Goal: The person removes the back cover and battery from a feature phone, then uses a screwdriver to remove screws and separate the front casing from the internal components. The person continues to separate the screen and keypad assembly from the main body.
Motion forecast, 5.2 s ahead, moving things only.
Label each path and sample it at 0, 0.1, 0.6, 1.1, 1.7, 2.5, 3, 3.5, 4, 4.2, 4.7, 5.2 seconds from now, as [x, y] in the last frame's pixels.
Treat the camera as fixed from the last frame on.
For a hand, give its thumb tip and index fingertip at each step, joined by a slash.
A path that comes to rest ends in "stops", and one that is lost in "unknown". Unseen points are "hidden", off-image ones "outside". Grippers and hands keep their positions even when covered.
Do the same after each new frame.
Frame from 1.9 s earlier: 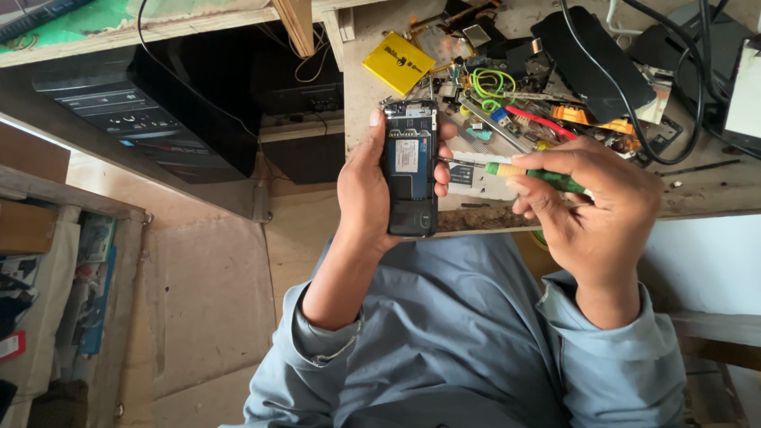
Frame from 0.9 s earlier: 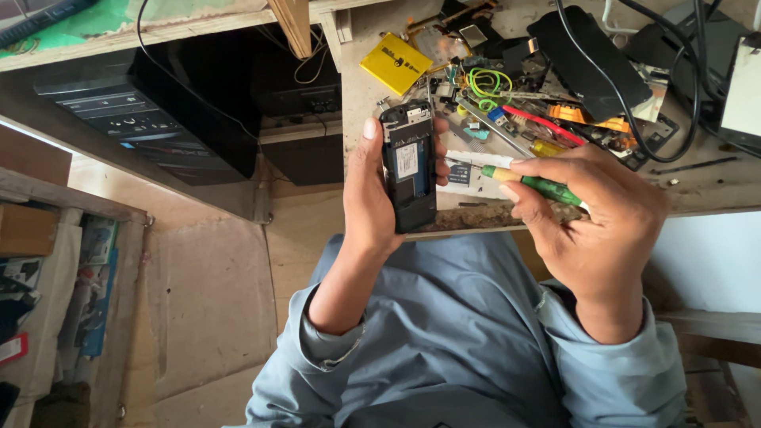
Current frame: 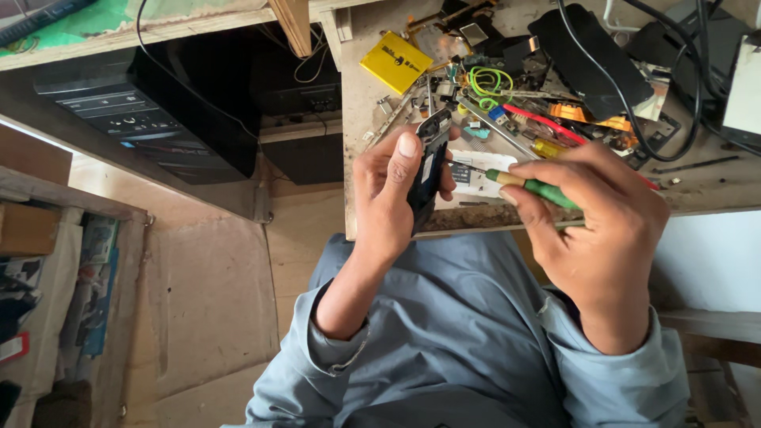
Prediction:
black feature phone body: [429, 170] [430, 171] [428, 169] [427, 169] [418, 169] [448, 171] [441, 171] [433, 174] [433, 179] stops
green-handled screwdriver: [521, 182] [522, 181] [523, 176] [522, 179] [523, 180] [571, 163] [522, 182] [520, 184] [519, 187] [517, 186] [520, 185] [514, 189]
left hand: [409, 138]/[453, 135] [411, 139]/[453, 135] [408, 132]/[452, 135] [402, 130]/[450, 136] [382, 119]/[443, 133] [434, 110]/[483, 146] [435, 112]/[477, 123] [432, 111]/[470, 112] [438, 119]/[473, 116] [431, 118]/[471, 113] [439, 122]/[475, 122] [435, 120]/[473, 120]
right hand: [506, 180]/[527, 167] [508, 179]/[525, 168] [520, 174]/[533, 149] [513, 184]/[529, 155] [514, 186]/[536, 164] [568, 164]/[588, 150] [509, 181]/[526, 163] [516, 183]/[532, 167] [514, 175]/[522, 173] [509, 179]/[526, 171] [498, 185]/[521, 175] [493, 186]/[518, 181]

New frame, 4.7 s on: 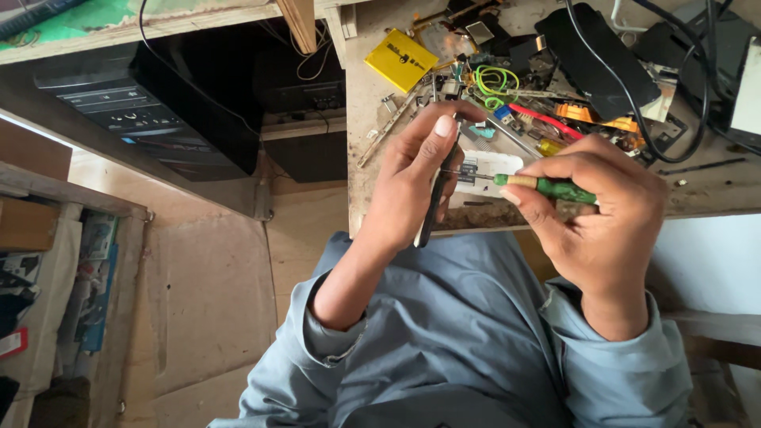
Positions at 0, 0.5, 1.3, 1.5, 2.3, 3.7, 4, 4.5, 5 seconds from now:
black feature phone body: [440, 181] [437, 180] [435, 179] [436, 178] [435, 182] [434, 181] [433, 180] [427, 170] [431, 176]
white phone front casing: [433, 183] [431, 181] [427, 180] [429, 180] [429, 183] [428, 182] [427, 181] [420, 171] [420, 180]
green-handled screwdriver: [529, 183] [522, 187] [520, 185] [520, 187] [526, 182] [524, 180] [522, 181] [542, 170] [579, 176]
left hand: [448, 119]/[484, 119] [444, 117]/[482, 117] [438, 116]/[477, 115] [442, 117]/[478, 117] [442, 117]/[478, 118] [438, 116]/[472, 115] [437, 116]/[470, 116] [425, 109]/[454, 100] [442, 116]/[472, 118]
right hand: [507, 183]/[530, 173] [501, 184]/[526, 179] [498, 175]/[525, 175] [499, 175]/[524, 174] [523, 177]/[537, 146] [519, 186]/[522, 160] [525, 177]/[524, 167] [530, 181]/[547, 158] [569, 178]/[576, 159]

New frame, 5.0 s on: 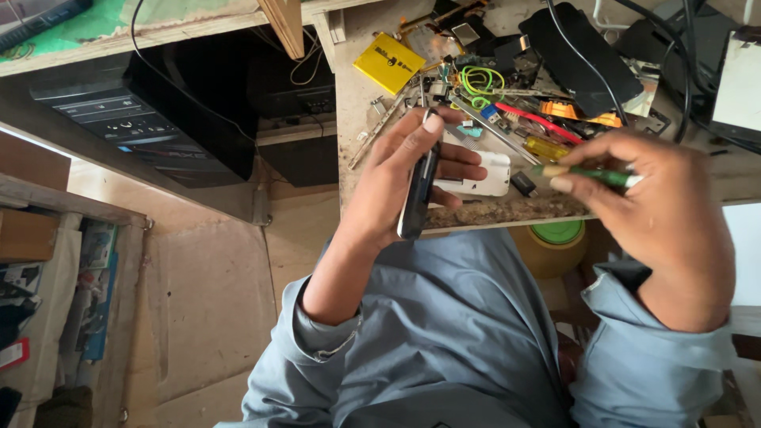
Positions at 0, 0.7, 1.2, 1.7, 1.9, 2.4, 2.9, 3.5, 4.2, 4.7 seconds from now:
black feature phone body: [421, 176] [426, 176] [444, 194] [466, 166] [456, 170] [411, 152] [411, 153] [415, 154] [421, 162] [426, 167]
white phone front casing: [410, 181] hidden hidden [465, 165] [455, 169] [404, 152] [404, 154] [408, 154] [417, 162] [422, 166]
green-handled screwdriver: [565, 172] [551, 166] [543, 167] [532, 168] stops
left hand: [429, 117]/[460, 119] [395, 117]/[447, 103] [420, 123]/[464, 125] [477, 186]/[455, 98] [493, 195]/[426, 71] [430, 152]/[391, 78] [433, 148]/[390, 78] [439, 151]/[400, 85] [455, 163]/[421, 98] [454, 162]/[433, 104]
right hand: [555, 175]/[561, 156] [534, 155]/[551, 137] [465, 193]/[463, 177] [481, 167]/[500, 147] [472, 169]/[494, 161] [449, 208]/[445, 198] [447, 212]/[444, 201] [448, 216]/[451, 205] [445, 206]/[459, 200] [444, 206]/[463, 201]

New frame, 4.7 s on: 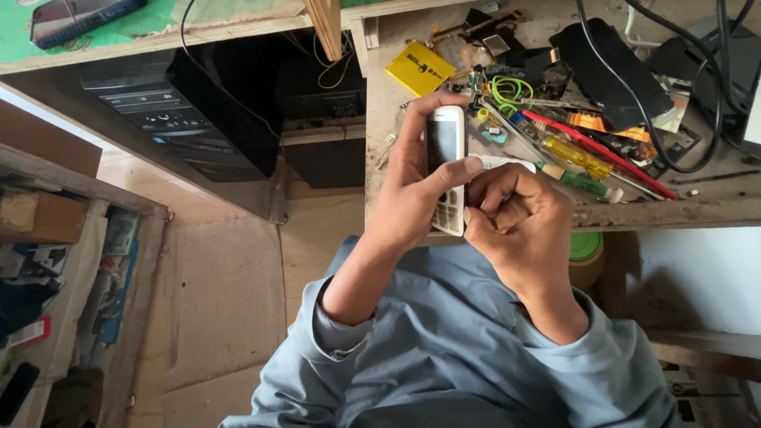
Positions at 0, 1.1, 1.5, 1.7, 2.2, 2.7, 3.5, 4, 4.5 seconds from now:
black feature phone body: [451, 171] [465, 184] [464, 193] [466, 194] [472, 198] [477, 203] [476, 202] [472, 207] [474, 208]
white phone front casing: [447, 170] [461, 183] [461, 192] [463, 193] [467, 197] [474, 201] [472, 201] [467, 206] [470, 206]
left hand: [480, 167]/[462, 109] [478, 175]/[487, 118] [468, 165]/[488, 131] [473, 166]/[488, 136] [481, 179]/[488, 136] [494, 226]/[501, 141] [494, 218]/[507, 137] [496, 224]/[508, 149] [496, 226]/[513, 149]
right hand: [465, 210]/[485, 206] [482, 194]/[487, 152] [491, 193]/[493, 149] [484, 198]/[490, 140] [486, 203]/[495, 131] [493, 198]/[506, 136] [495, 185]/[513, 147] [498, 189]/[505, 148] [505, 177]/[519, 153]

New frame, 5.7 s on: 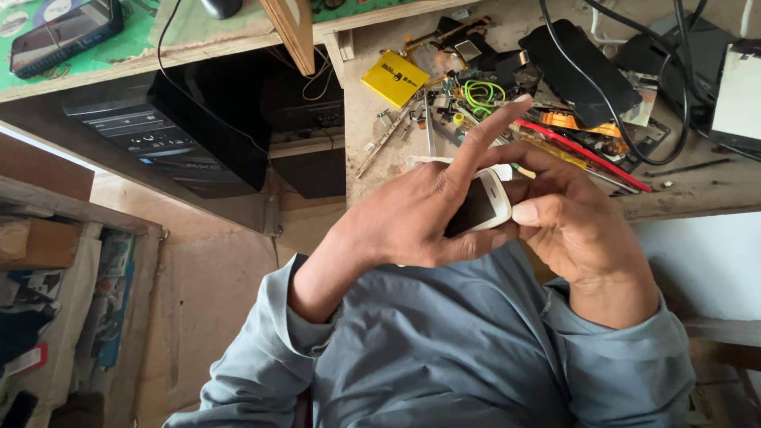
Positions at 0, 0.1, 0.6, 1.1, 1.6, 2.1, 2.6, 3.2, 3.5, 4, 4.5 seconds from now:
black feature phone body: [454, 209] [453, 206] [444, 186] [440, 198] [438, 196] [445, 196] [448, 203] [458, 216] [462, 200] [448, 153] [458, 170]
white phone front casing: [454, 207] [453, 204] [444, 183] [440, 195] [438, 192] [445, 193] [448, 201] [457, 213] [461, 198] [440, 153] [453, 169]
left hand: [502, 236]/[506, 94] [492, 229]/[497, 96] [484, 209]/[450, 159] [475, 221]/[442, 169] [477, 214]/[439, 166] [478, 224]/[444, 171] [486, 248]/[450, 176] [480, 268]/[468, 181] [477, 263]/[465, 125] [461, 198]/[422, 92] [474, 208]/[439, 93]
right hand: [524, 207]/[486, 156] [523, 207]/[486, 158] [526, 196]/[498, 140] [521, 195]/[498, 157] [519, 200]/[494, 151] [528, 187]/[507, 154] [536, 187]/[516, 172] [550, 210]/[513, 190] [551, 205]/[518, 181] [464, 218]/[474, 180] [462, 209]/[502, 138]

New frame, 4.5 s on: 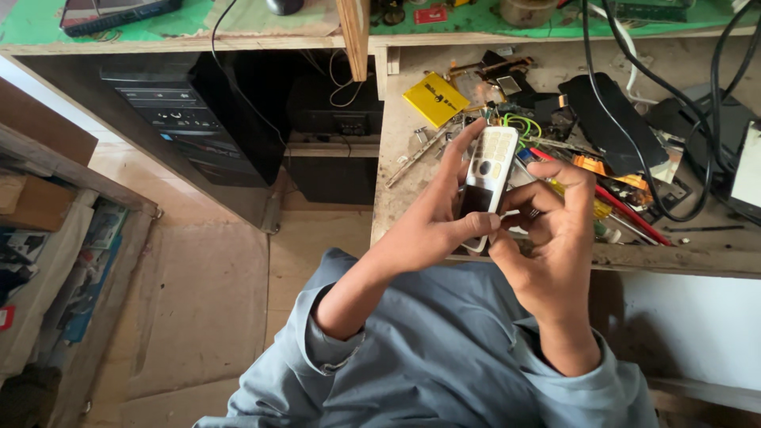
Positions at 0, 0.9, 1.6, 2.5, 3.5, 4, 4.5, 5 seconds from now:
black feature phone body: [490, 190] [504, 213] [505, 226] [497, 205] [529, 185] [537, 169] [519, 163] [492, 173]
white phone front casing: [485, 188] [511, 210] [513, 220] [459, 187] [446, 137] [430, 155] stops
left hand: [499, 228]/[482, 115] [508, 253]/[517, 141] [496, 261]/[518, 156] [438, 181]/[486, 183] [455, 125]/[451, 105] [481, 106]/[478, 90] [481, 161]/[484, 126] [455, 153]/[477, 144]
right hand: [487, 227]/[538, 166] [529, 211]/[542, 153] [554, 212]/[567, 174] [532, 186]/[544, 157] [575, 174]/[588, 143] [578, 180]/[596, 135] [549, 188]/[557, 146] [527, 208]/[534, 167]

